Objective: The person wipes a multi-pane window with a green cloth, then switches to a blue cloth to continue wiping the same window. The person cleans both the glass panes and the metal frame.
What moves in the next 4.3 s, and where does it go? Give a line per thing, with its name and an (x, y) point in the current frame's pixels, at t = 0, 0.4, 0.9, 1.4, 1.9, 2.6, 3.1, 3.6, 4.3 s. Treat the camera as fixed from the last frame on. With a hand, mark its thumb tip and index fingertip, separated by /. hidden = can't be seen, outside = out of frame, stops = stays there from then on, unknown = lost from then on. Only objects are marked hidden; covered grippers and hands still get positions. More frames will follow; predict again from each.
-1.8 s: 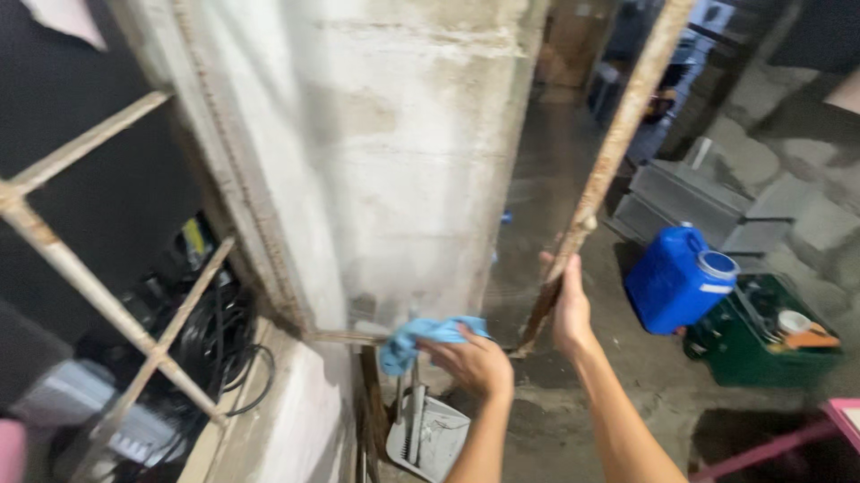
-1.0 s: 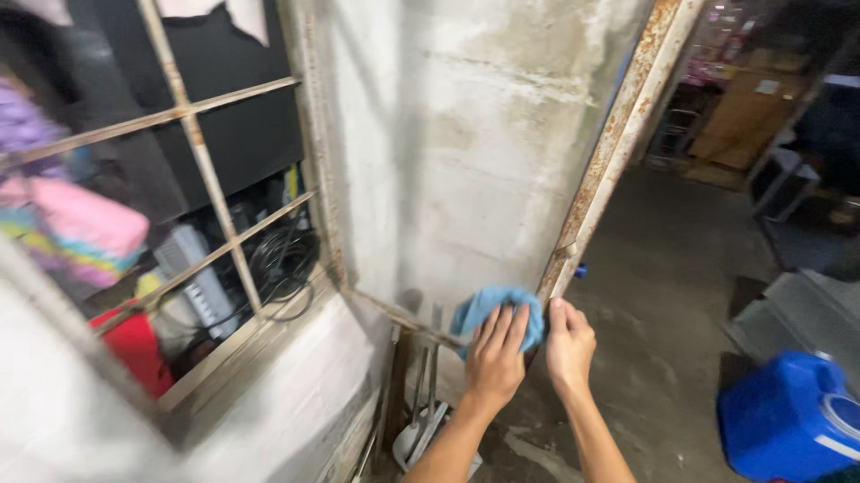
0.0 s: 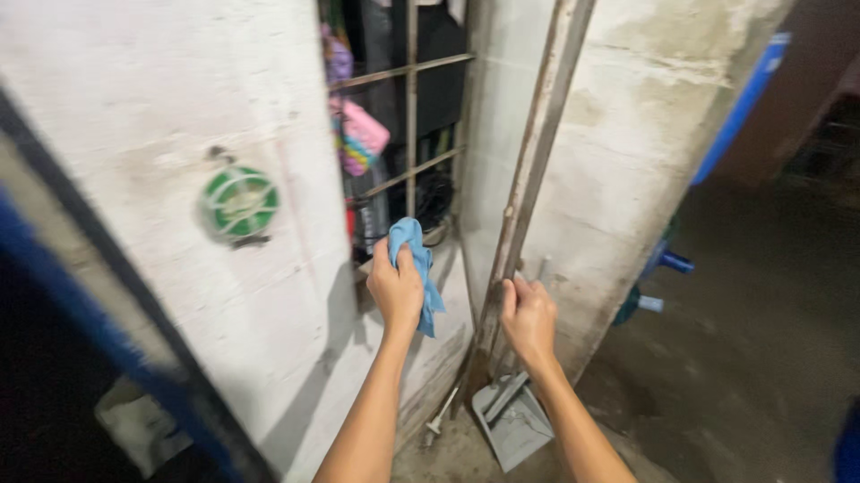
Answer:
blue cloth: (415, 266) (319, 289) (435, 293) (503, 265) (522, 160) outside outside outside outside
rusty metal-framed glass window sash: (511, 181) (448, 140) (450, 135) (450, 135) (450, 135) outside outside outside outside
left hand: (404, 247)/(400, 238) (305, 270)/(300, 255) (415, 246)/(419, 251) (473, 255)/(473, 252) (486, 147)/(479, 140) outside outside outside outside
right hand: (508, 283)/(511, 283) (394, 262)/(403, 261) (446, 272)/(433, 274) (522, 246)/(508, 251) (542, 121)/(520, 128) outside outside outside outside

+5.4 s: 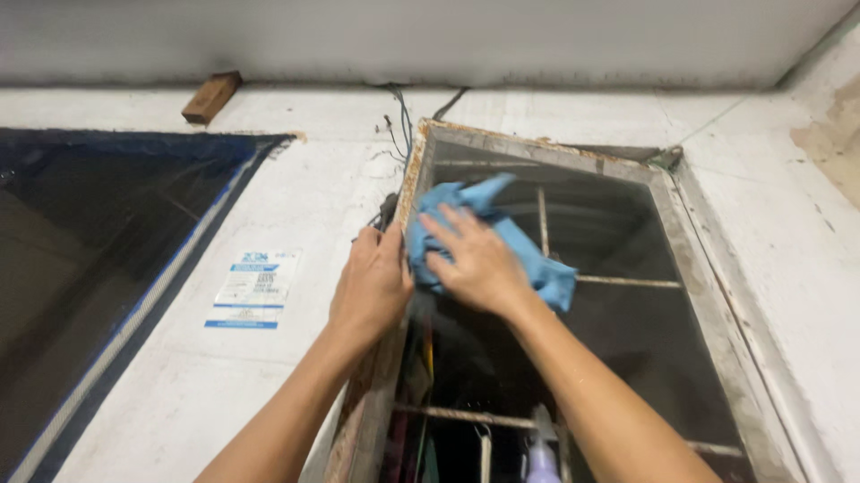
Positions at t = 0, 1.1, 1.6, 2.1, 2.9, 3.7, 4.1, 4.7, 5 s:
blue cloth: (492, 239) (676, 312) (511, 261) (574, 245) (537, 438) (568, 352) (729, 386) (716, 374) (631, 263)
rusty metal-framed glass window sash: (558, 329) (563, 369) (572, 353) (569, 353) (571, 370) stops
left hand: (406, 254)/(401, 232) (392, 327)/(390, 275) (384, 321)/(382, 270) (380, 347)/(379, 294) outside/(604, 441) (593, 353)/(600, 316) (805, 455)/(789, 381) (622, 412)/(611, 400) (435, 344)/(433, 301)
right hand: (444, 259)/(441, 218) (696, 322)/(700, 295) (472, 271)/(467, 229) (532, 251)/(522, 216) (608, 404)/(590, 371) (809, 449)/(794, 430) outside/(859, 400) (661, 355)/(693, 315) (581, 237)/(602, 213)

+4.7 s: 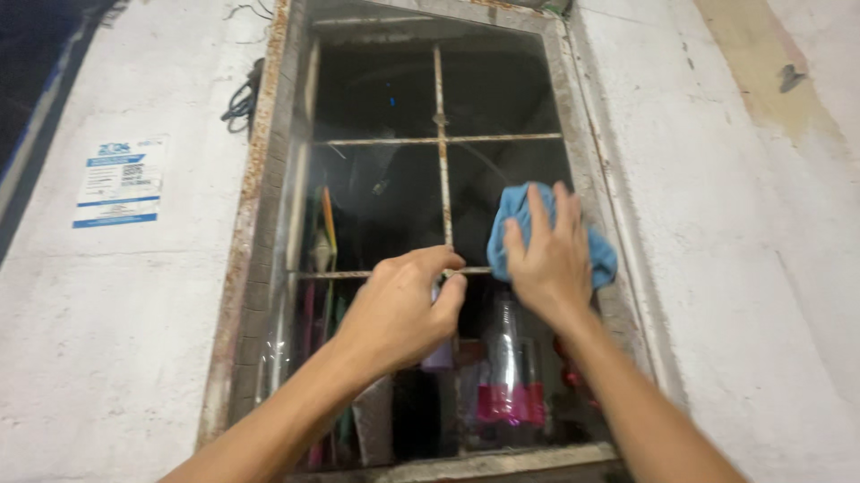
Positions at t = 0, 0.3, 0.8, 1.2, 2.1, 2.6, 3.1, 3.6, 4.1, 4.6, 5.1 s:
blue cloth: (548, 233) (494, 145) (466, 156) (401, 226) (483, 388) outside outside outside outside outside hidden
rusty metal-framed glass window sash: (423, 255) (423, 255) (417, 241) (401, 276) (401, 399) (406, 461) (417, 472) outside outside outside outside
left hand: (457, 276)/(456, 268) (300, 247)/(293, 208) (252, 273)/(222, 219) (218, 288)/(191, 232) outside/(84, 411) outside outside outside outside outside outside
right hand: (508, 224)/(536, 187) (449, 125)/(470, 96) (451, 176)/(439, 139) (368, 249)/(367, 200) (460, 422)/(468, 369) outside outside outside outside outside unknown

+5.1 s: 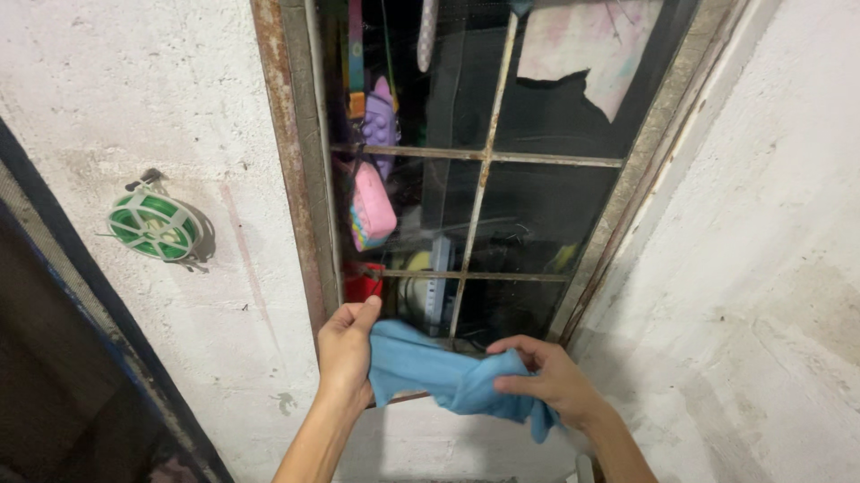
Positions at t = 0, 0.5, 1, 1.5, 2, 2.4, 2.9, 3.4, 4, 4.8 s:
blue cloth: (450, 378) (448, 404) (449, 403) (435, 399) (511, 433) (451, 435) (516, 383) (526, 340) (493, 115) (524, 201)
rusty metal-framed glass window sash: (468, 181) (468, 181) (468, 181) (468, 181) (468, 181) (468, 181) (468, 181) (468, 181) (489, 142) (473, 152)
left hand: (373, 298)/(378, 315) (390, 336)/(376, 332) (364, 335)/(372, 349) (376, 421)/(386, 374) (477, 447)/(483, 421) (461, 392)/(465, 399) (478, 384)/(482, 395) (499, 369)/(505, 377) (297, 238)/(272, 205) (305, 245)/(271, 204)
right hand: (495, 386)/(490, 356) (523, 386)/(510, 374) (523, 368)/(519, 340) (516, 416)/(507, 381) (498, 368)/(494, 380) (521, 396)/(516, 388) (545, 355)/(555, 349) (575, 323)/(540, 309) (426, 152)/(467, 97) (479, 201)/(527, 174)

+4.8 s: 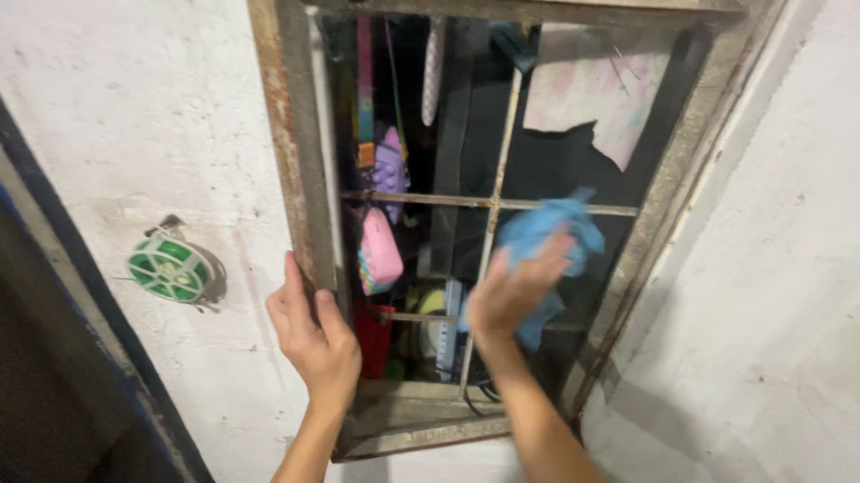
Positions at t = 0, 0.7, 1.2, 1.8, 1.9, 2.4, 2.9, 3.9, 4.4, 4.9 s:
blue cloth: (542, 252) (445, 386) (633, 356) (431, 312) (416, 355) (426, 471) outside (625, 336) (396, 340) (570, 309)
rusty metal-framed glass window sash: (486, 208) (487, 214) (478, 216) (486, 214) (487, 216) (493, 226) stops
left hand: (322, 296)/(290, 257) (315, 319)/(307, 287) (320, 324)/(298, 291) (322, 322)/(306, 297) (322, 324)/(306, 298) (397, 410)/(388, 371) (464, 403)/(458, 403) (438, 384)/(433, 372) (304, 382)/(291, 370) (338, 390)/(326, 374)
right hand: (496, 252)/(544, 225) (458, 380)/(449, 372) (607, 342)/(618, 316) (401, 357)/(380, 322) (395, 400)/(366, 369) (434, 405)/(411, 418) outside/(479, 465) (625, 333)/(651, 318) (387, 357)/(360, 336) (542, 314)/(551, 304)

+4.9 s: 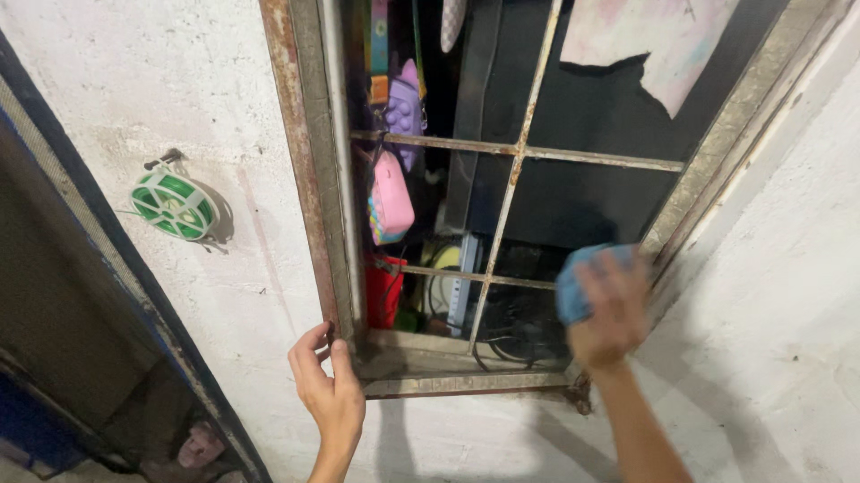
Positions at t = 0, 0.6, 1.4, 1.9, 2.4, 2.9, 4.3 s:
blue cloth: (594, 279) (547, 353) (385, 305) (366, 449) (396, 469) outside outside
rusty metal-framed glass window sash: (508, 181) (502, 191) (505, 206) (505, 206) (500, 215) (563, 377) outside
left hand: (338, 344)/(326, 327) (335, 355)/(323, 334) (314, 375)/(316, 345) (305, 381)/(309, 357) (326, 368)/(322, 366) outside outside
right hand: (561, 282)/(573, 272) (552, 365)/(535, 339) (385, 322)/(354, 298) (387, 447)/(360, 425) (414, 441)/(407, 434) outside outside

